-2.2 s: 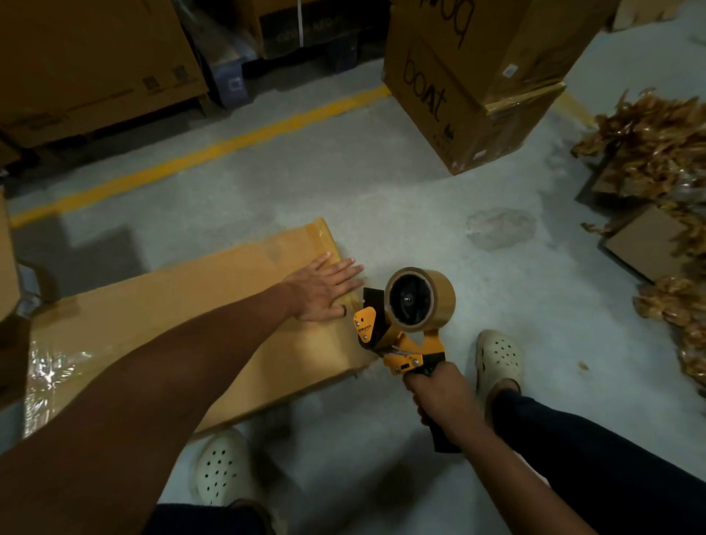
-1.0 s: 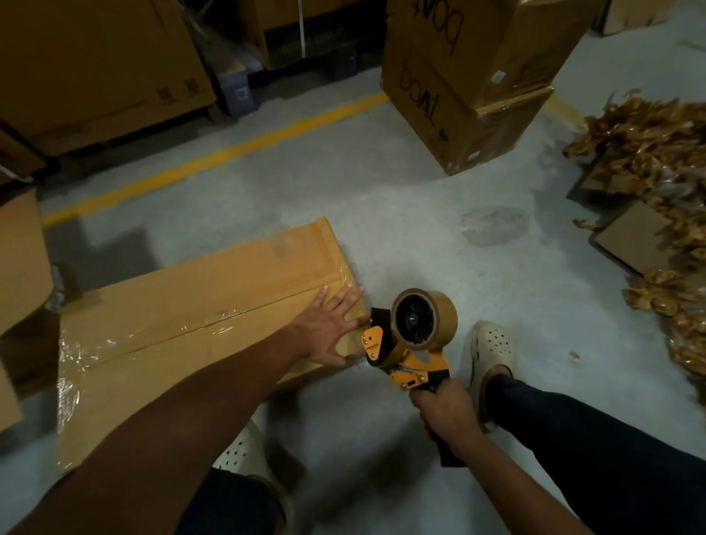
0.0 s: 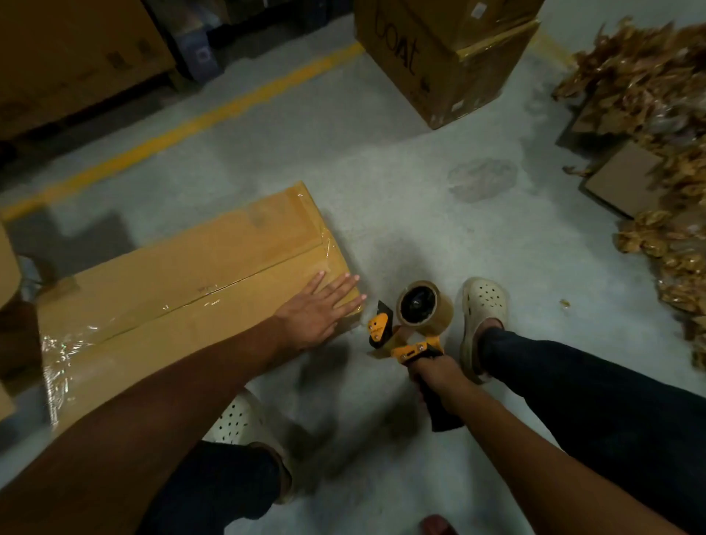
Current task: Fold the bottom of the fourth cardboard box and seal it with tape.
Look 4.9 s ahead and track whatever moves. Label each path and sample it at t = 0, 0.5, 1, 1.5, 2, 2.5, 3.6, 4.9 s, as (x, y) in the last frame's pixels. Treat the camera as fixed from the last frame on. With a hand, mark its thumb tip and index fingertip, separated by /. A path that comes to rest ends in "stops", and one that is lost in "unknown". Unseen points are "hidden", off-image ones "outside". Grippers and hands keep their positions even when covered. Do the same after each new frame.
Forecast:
orange and black tape dispenser: (411, 334) (418, 283) (421, 276) (421, 270) (421, 270) (421, 270) (421, 270) hidden
taped brown cardboard box: (199, 303) (199, 303) (199, 303) (199, 303) (199, 303) (191, 297) (268, 218) (364, 44)
left hand: (336, 322)/(363, 292) (357, 281)/(351, 283) (356, 287)/(349, 284) (337, 263)/(323, 240) (329, 214)/(313, 187) (308, 183)/(304, 191) (254, 271)/(235, 282) (337, 43)/(322, 52)
right hand: (404, 363)/(412, 373) (400, 312)/(403, 316) (422, 291)/(422, 299) (344, 269)/(341, 259) (339, 269)/(343, 267) (315, 224)/(322, 229) (360, 248)/(399, 228) (411, 56)/(420, 57)

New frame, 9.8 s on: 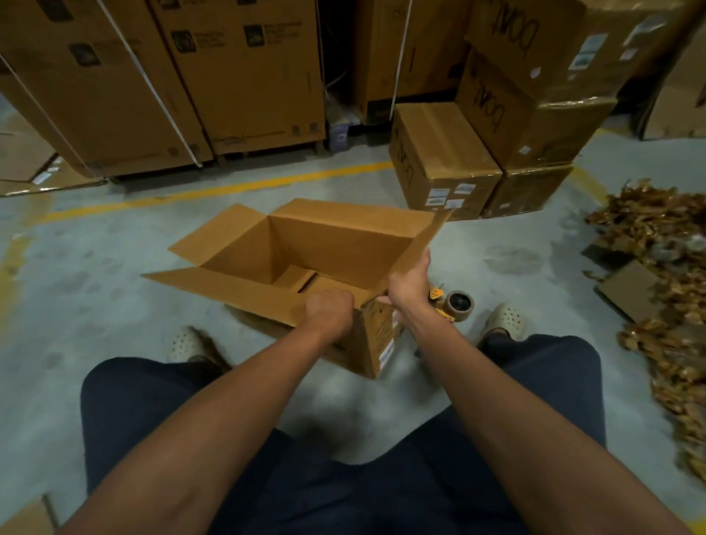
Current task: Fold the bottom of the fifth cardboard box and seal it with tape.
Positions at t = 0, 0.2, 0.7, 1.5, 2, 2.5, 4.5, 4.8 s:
brown cardboard box with flaps: (314, 276) (311, 278) (311, 231) (303, 256) (299, 262) (312, 273) (308, 246) (309, 238)
left hand: (340, 307)/(344, 305) (354, 337)/(350, 334) (372, 271)/(365, 261) (355, 273)/(358, 278) (324, 274)/(328, 276) (178, 248)/(170, 259) (288, 268)/(282, 268) (311, 266)/(291, 243)
right hand: (391, 272)/(421, 244) (403, 279)/(423, 252) (392, 249)/(405, 223) (354, 295)/(361, 265) (346, 290)/(349, 283) (238, 255)/(238, 249) (382, 296)/(386, 304) (385, 265)/(408, 279)

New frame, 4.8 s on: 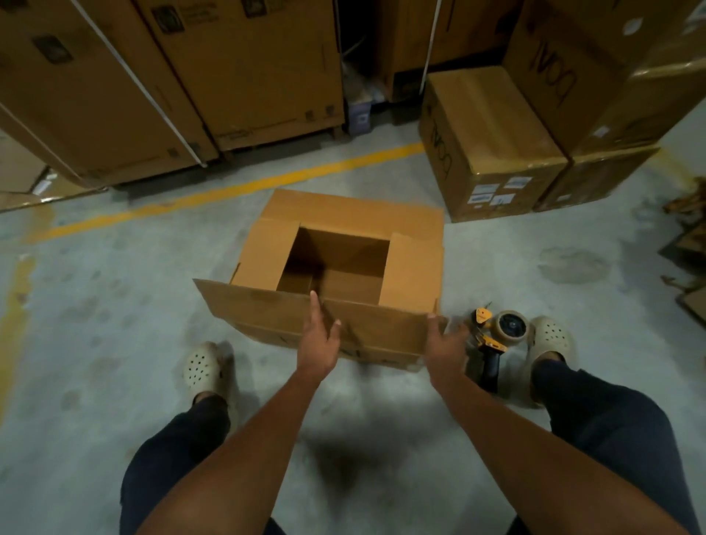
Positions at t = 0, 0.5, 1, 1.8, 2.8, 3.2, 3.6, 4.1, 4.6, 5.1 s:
orange and black tape dispenser: (496, 336) (496, 336) (496, 336) (496, 336) (496, 336) (496, 336) (496, 336) (494, 338) (491, 320) (448, 286)
brown cardboard box with flaps: (334, 276) (341, 277) (338, 277) (339, 289) (336, 291) (342, 275) (339, 262) (341, 278) stops
left hand: (339, 320)/(313, 290) (344, 307)/(340, 290) (400, 271)/(393, 258) (396, 300)/(382, 270) (338, 299)/(286, 302) (334, 285)/(304, 263) (424, 301)/(421, 281) (442, 308)/(438, 278) (445, 295)/(437, 276) (380, 273)/(382, 281)
right hand: (432, 314)/(459, 326) (392, 317)/(395, 304) (419, 260)/(434, 249) (461, 255)/(451, 251) (372, 315)/(378, 283) (382, 318)/(382, 280) (429, 318)/(433, 303) (494, 352)/(494, 353) (474, 328)/(477, 330) (443, 346)/(449, 339)

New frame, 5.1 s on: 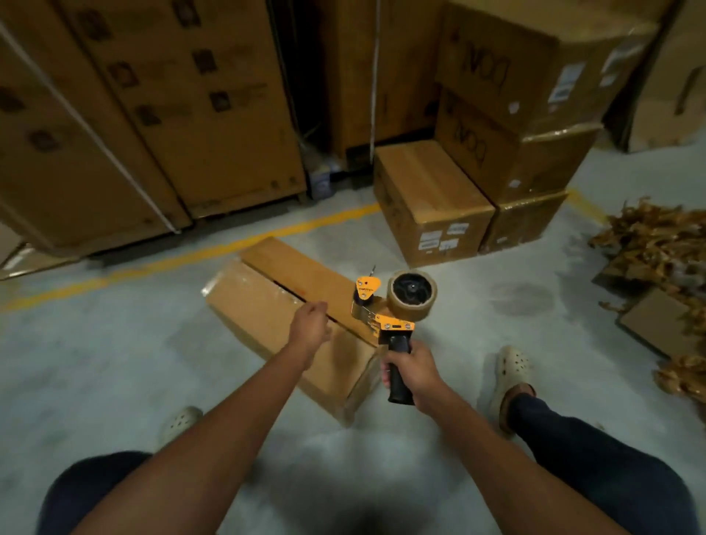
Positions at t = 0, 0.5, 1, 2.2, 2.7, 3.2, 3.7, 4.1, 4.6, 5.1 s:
orange and black tape dispenser: (394, 314) (301, 324) (304, 313) (274, 278) (263, 284) (303, 336) (288, 309) (299, 316) (295, 321) (283, 320)
left hand: (325, 302)/(329, 310) (234, 340)/(250, 339) (249, 338)/(253, 327) (236, 274)/(236, 278) (230, 285)/(231, 286) (258, 348)/(258, 347) (242, 319)/(247, 317) (246, 324)/(248, 323) (261, 337)/(249, 334) (259, 338)/(268, 340)
right hand: (384, 363)/(389, 355) (312, 389)/(317, 358) (298, 365)/(309, 343) (275, 297)/(284, 292) (268, 297)/(277, 295) (324, 344)/(320, 339) (299, 320)/(295, 313) (309, 329)/(307, 321) (311, 332)/(309, 328) (300, 327)/(303, 325)

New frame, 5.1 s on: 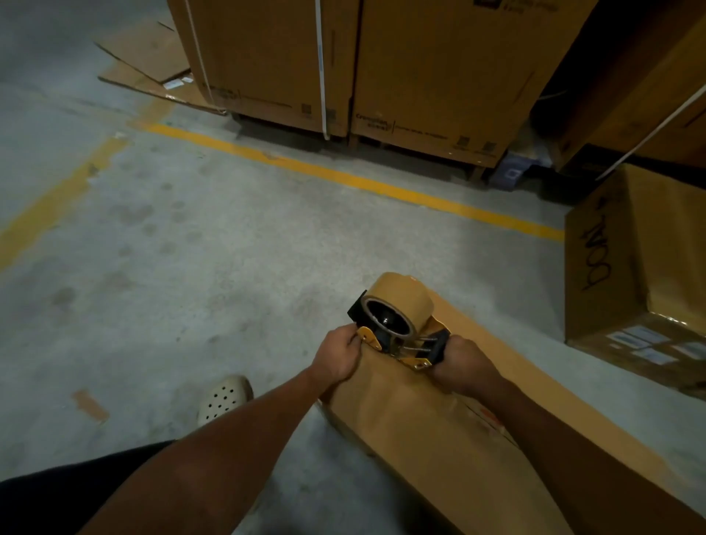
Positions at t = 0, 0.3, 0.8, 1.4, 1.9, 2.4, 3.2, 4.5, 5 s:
orange and black tape dispenser: (397, 329) (436, 357) (438, 361) (492, 407) (461, 380) (436, 358) (484, 401) (479, 383) (493, 402)
left hand: (357, 333)/(365, 340) (369, 333)/(376, 310) (389, 371)/(401, 350) (409, 417)/(412, 349) (389, 394)/(404, 348) (371, 352)/(380, 315) (419, 389)/(423, 357) (415, 441)/(432, 363) (445, 437)/(436, 359)
right hand: (422, 364)/(428, 365) (473, 393)/(476, 390) (471, 396)/(474, 391) (537, 458)/(540, 448) (500, 422)/(506, 416) (473, 399)/(480, 396) (523, 450)/(531, 448) (523, 430)/(528, 422) (538, 440)/(543, 437)

